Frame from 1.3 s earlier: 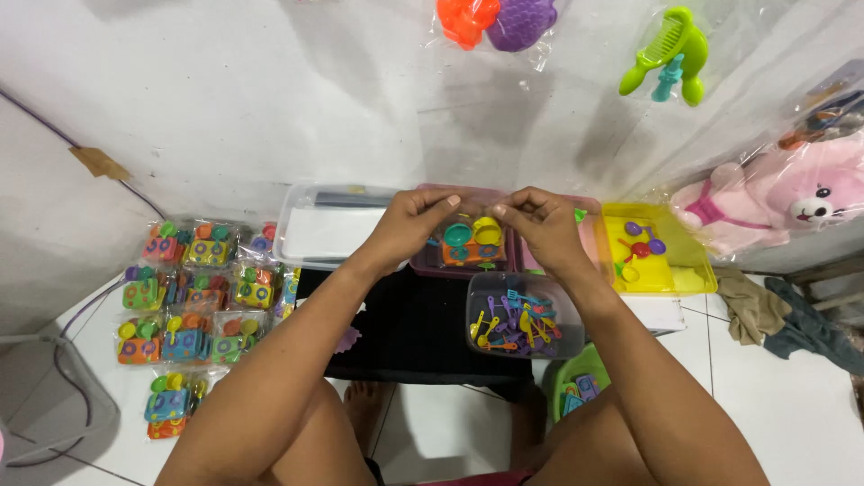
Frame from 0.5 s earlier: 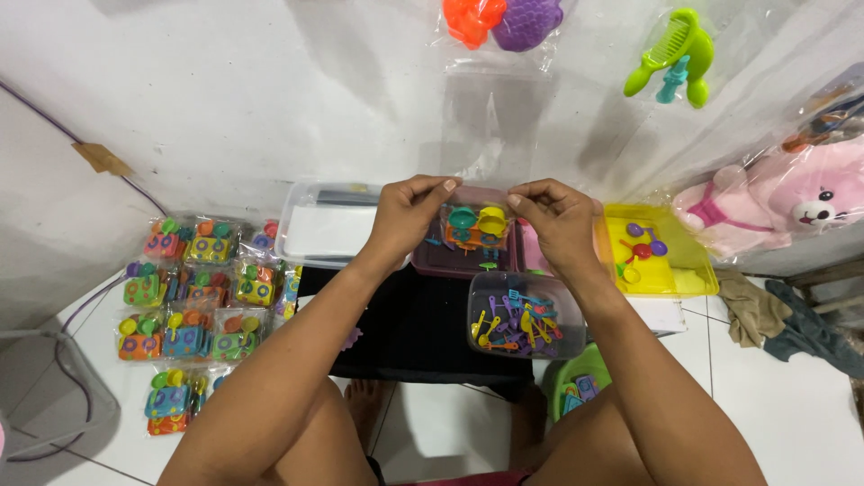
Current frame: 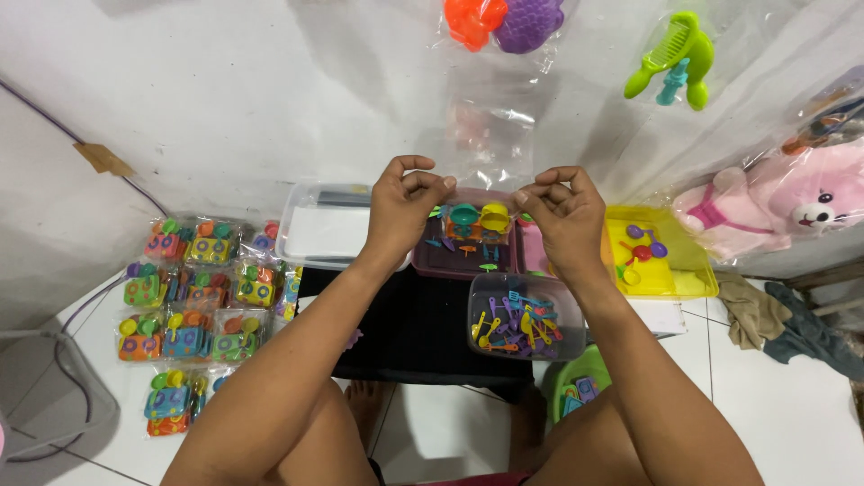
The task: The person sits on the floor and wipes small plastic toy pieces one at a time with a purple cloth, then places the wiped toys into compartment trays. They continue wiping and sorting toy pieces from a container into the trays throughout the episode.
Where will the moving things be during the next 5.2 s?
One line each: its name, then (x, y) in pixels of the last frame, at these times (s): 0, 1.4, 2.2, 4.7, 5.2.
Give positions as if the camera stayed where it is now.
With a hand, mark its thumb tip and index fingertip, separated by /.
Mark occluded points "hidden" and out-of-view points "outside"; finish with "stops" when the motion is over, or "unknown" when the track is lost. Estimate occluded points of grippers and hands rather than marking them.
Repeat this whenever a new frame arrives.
clear bag with orange toy stove set: (478, 221) (480, 220) (490, 208) (233, 397) (218, 396)
left hand: (450, 180)/(435, 165) (459, 192)/(458, 182) (499, 233)/(494, 211) (223, 410)/(209, 407) (252, 343)/(254, 329)
right hand: (517, 192)/(537, 177) (511, 200)/(514, 194) (522, 199)/(549, 144) unknown

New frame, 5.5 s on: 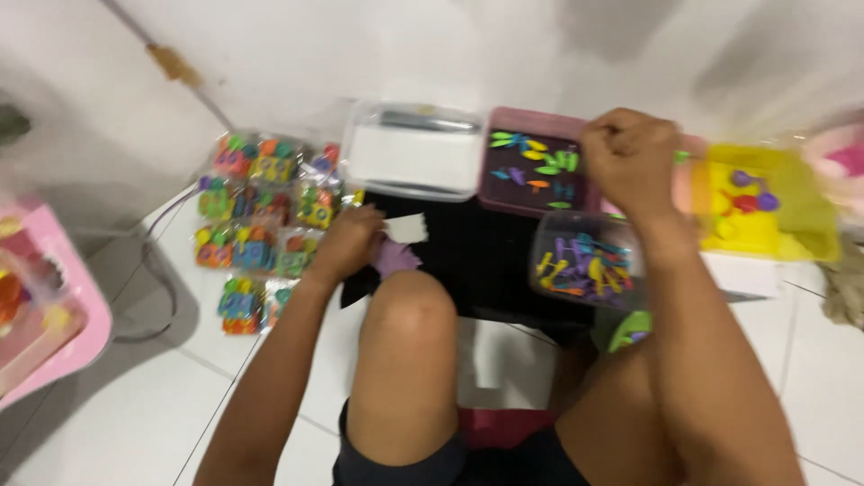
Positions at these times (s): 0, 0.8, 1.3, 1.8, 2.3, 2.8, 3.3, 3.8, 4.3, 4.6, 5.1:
purple cloth with pale gray back: (398, 247) (615, 150) (586, 168) (602, 168) (613, 189) (617, 182) (532, 101) (564, 74) (568, 84) (563, 82) (555, 96)
red toy stove: hidden hidden (697, 385) (660, 381) (717, 356) (674, 122) (601, 88) (622, 65) (636, 73) (611, 95) (590, 91)
left hand: (381, 235)/(386, 220) (630, 101)/(620, 115) (616, 145)/(618, 136) (629, 141)/(642, 132) (638, 155)/(649, 149) (634, 74)/(625, 125) (544, 76)/(571, 97) (589, 69)/(603, 95) (583, 80)/(600, 70) (584, 90)/(587, 81) (561, 61)/(565, 69)
right hand: (595, 132)/(586, 135) (652, 119)/(664, 102) (756, 300)/(748, 310) (622, 391)/(635, 395) (726, 360)/(727, 354) (656, 134)/(637, 113) (571, 124)/(591, 70) (596, 89)/(609, 54) (596, 119)/(617, 73) (579, 131)/(600, 86) (577, 133)/(586, 84)

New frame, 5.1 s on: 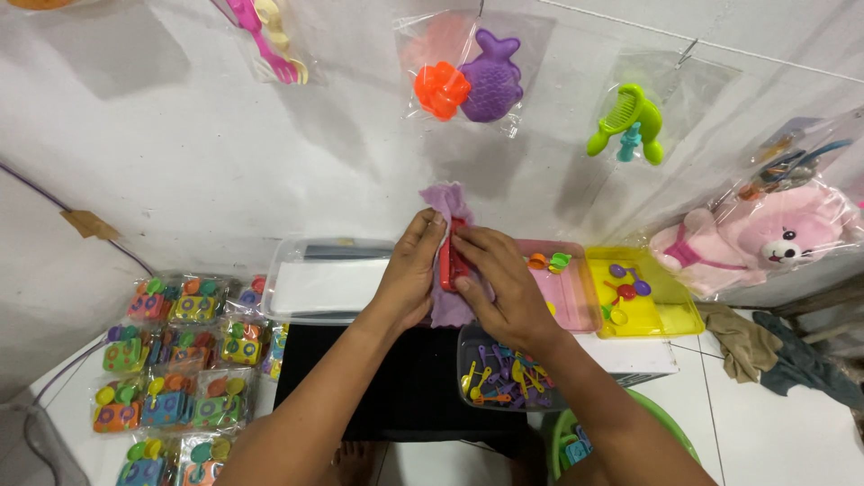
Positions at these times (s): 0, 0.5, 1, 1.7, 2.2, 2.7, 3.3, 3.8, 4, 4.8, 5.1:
purple cloth with pale gray back: (447, 236) (448, 266) (446, 261) (458, 260) (478, 289) (467, 285) (454, 254) (485, 257) (478, 289) (454, 288) (468, 282)
red toy stove: (451, 254) (467, 246) (459, 222) (465, 230) (459, 260) (453, 252) (440, 245) (452, 248) (450, 246) (439, 267) (446, 256)
left hand: (439, 218)/(445, 221) (472, 240)/(447, 211) (448, 228)/(440, 217) (444, 268)/(443, 223) (451, 241)/(462, 217) (450, 244)/(453, 215) (432, 231)/(432, 204) (478, 267)/(463, 211) (467, 265)/(466, 205) (457, 276)/(470, 236) (463, 277)/(466, 226)
right hand: (452, 281)/(452, 244) (477, 260)/(471, 232) (446, 266)/(450, 270) (481, 249)/(496, 246) (483, 252)/(496, 242) (464, 257)/(453, 241) (459, 268)/(446, 253) (514, 231)/(512, 236) (484, 244)/(475, 240) (449, 266)/(439, 258) (467, 249)/(453, 229)

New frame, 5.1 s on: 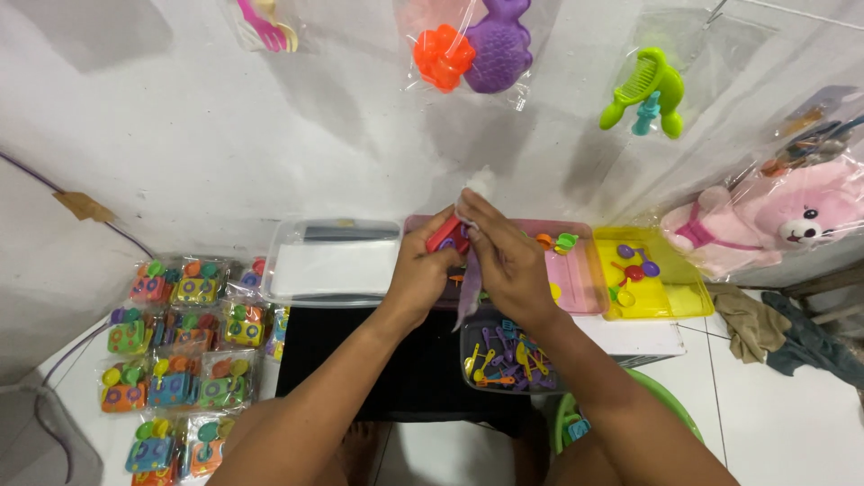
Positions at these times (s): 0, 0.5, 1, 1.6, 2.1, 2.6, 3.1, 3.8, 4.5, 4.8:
purple cloth with pale gray back: (471, 263) (453, 232) (450, 254) (445, 256) (435, 258) (445, 268) (438, 233) (423, 235) (441, 225) (439, 223)
red toy stove: (448, 236) (440, 237) (431, 238) (425, 230) (419, 229) (435, 241) (409, 237) hidden hidden hidden
left hand: (466, 259)/(470, 205) (386, 195)/(441, 199) (418, 208)/(439, 211) (412, 203)/(434, 200) (408, 201)/(417, 190) (419, 205)/(438, 195) (393, 194)/(442, 192) (367, 194)/(426, 194) (384, 208)/(429, 218) (387, 191)/(440, 212)
right hand: (471, 229)/(455, 208) (430, 269)/(412, 251) (441, 260)/(443, 247) (438, 259)/(439, 250) (424, 270)/(436, 241) (454, 243)/(441, 245) (435, 270)/(420, 248) (425, 277)/(402, 254) (436, 262)/(418, 238) (434, 261)/(423, 239)

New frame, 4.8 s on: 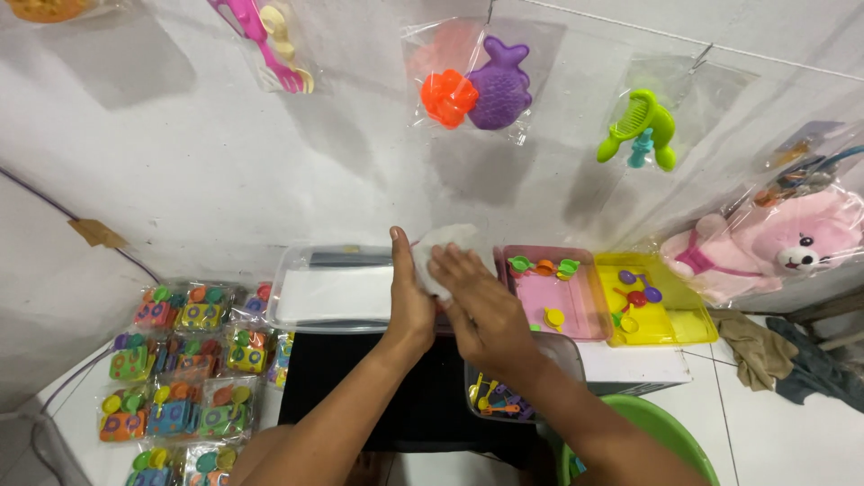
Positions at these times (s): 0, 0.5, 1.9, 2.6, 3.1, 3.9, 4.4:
purple cloth with pale gray back: (445, 254) (459, 244) (463, 247) (455, 251) (456, 249) (428, 271) (463, 282)
red toy stove: hidden (430, 275) (454, 283) (428, 279) (436, 278) (445, 279) (451, 280)
left hand: (396, 223)/(447, 243) (373, 234)/(437, 234) (401, 231)/(458, 225) (369, 236)/(421, 218) (383, 222)/(446, 220) (375, 227)/(426, 224) (423, 233)/(456, 224)
right hand: (441, 291)/(430, 270) (456, 281)/(445, 254) (468, 270)/(462, 246) (450, 288)/(437, 259) (456, 280)/(441, 252) (430, 308)/(416, 286) (470, 270)/(465, 243)

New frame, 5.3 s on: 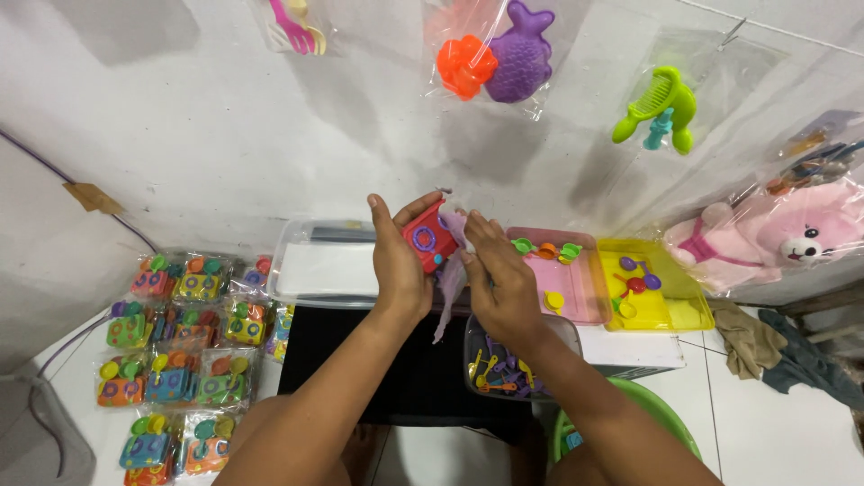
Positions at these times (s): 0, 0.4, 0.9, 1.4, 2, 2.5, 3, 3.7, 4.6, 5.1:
purple cloth with pale gray back: (454, 263) (455, 228) (438, 237) (449, 230) (454, 231) (462, 264) (465, 222) (452, 230) (467, 239) (531, 254)
red toy stove: (431, 236) (431, 254) (423, 244) (416, 235) (439, 264) (436, 234) (442, 255) (413, 235) (447, 278) (427, 263)
left hand: (369, 198)/(436, 194) (381, 206)/(434, 215) (388, 200)/(440, 202) (366, 199)/(435, 196) (408, 190)/(460, 207) (382, 190)/(444, 185) (406, 202)/(454, 214) (371, 191)/(432, 189) (431, 188)/(472, 209) (408, 215)/(441, 231)
right hand: (461, 251)/(457, 226) (448, 260)/(435, 236) (438, 271)/(427, 247) (445, 269)/(432, 242) (447, 266)/(433, 243) (469, 249)/(462, 226) (459, 261)/(445, 234) (448, 276)/(433, 249) (458, 271)/(447, 243) (569, 223)/(557, 238)

